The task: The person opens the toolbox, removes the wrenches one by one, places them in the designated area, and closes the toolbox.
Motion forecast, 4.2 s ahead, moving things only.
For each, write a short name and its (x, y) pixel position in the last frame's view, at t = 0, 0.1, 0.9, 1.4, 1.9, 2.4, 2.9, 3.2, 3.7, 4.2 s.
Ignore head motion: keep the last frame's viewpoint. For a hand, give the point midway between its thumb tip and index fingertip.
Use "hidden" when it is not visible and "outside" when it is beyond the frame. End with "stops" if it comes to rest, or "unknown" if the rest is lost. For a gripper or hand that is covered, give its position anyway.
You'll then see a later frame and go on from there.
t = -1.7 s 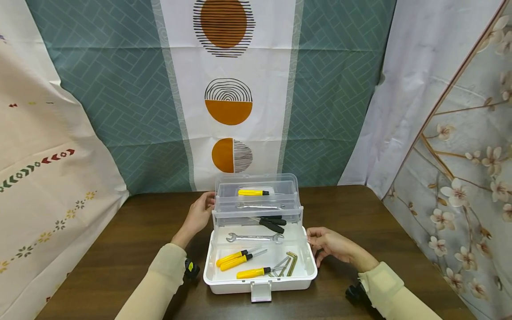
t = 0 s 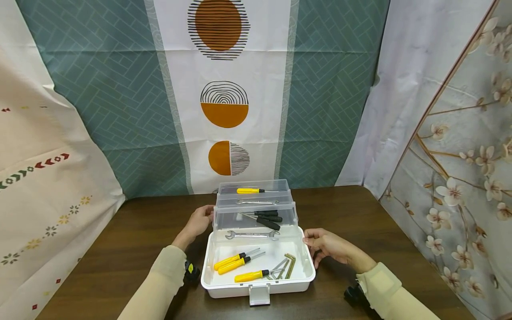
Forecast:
left hand: (212, 213) (212, 212) (209, 214) (207, 225) (207, 232) (207, 233) (204, 231) (204, 228) (206, 219) (213, 207)

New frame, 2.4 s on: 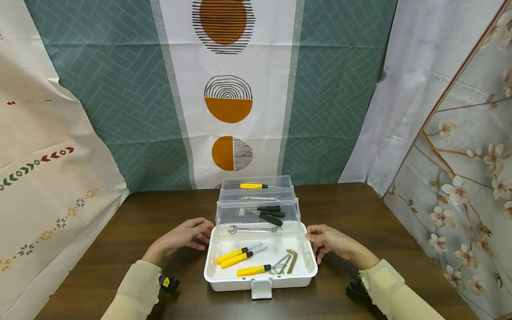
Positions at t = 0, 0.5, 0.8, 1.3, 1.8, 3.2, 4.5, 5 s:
left hand: (210, 228) (207, 225) (207, 222) (209, 213) (216, 202) (229, 198) (250, 213) (255, 216)

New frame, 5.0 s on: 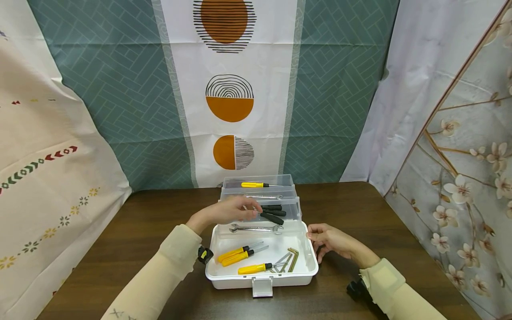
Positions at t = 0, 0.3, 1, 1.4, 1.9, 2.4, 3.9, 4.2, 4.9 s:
large silver wrench: (256, 228) (256, 228) (256, 228) (256, 228) (256, 228) (256, 228) (250, 219) (244, 214) (230, 209)
left hand: (256, 215) (258, 219) (255, 226) (255, 229) (255, 231) (254, 231) (251, 223) (245, 216) (228, 211)

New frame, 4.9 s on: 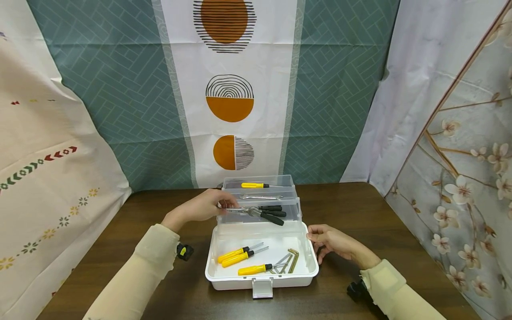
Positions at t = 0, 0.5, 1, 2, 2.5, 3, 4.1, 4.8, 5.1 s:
large silver wrench: (230, 210) (213, 204) (193, 199) (177, 200) (177, 209) (179, 214) (181, 224) stops
left hand: (228, 211) (213, 206) (194, 200) (176, 201) (174, 211) (174, 217) (177, 225) (176, 221) (182, 219)

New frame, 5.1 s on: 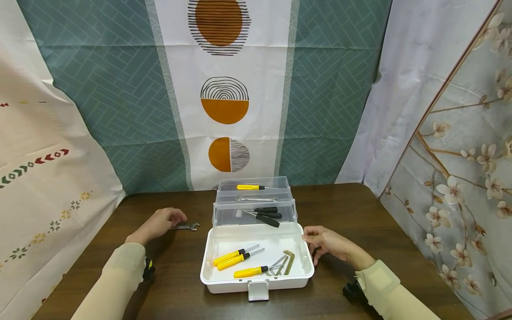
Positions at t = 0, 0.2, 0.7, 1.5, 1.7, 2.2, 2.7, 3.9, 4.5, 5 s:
left hand: (177, 222) (184, 216) (192, 206) (206, 193) (212, 193) (219, 189) (229, 188) (249, 193) (254, 198) (254, 197)

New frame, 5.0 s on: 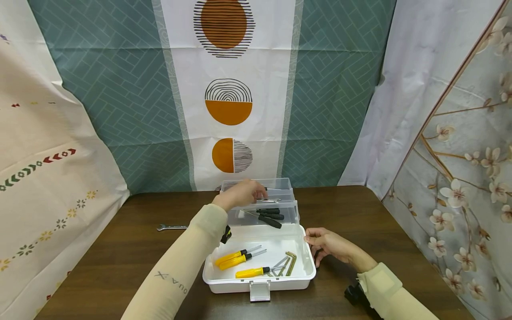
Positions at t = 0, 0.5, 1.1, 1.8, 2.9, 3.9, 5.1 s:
small silver wrench: (261, 201) (260, 201) (260, 199) (251, 194) (244, 192) (221, 190) (188, 205)
left hand: (257, 198) (258, 199) (257, 199) (247, 194) (242, 193) (220, 190) (186, 206)

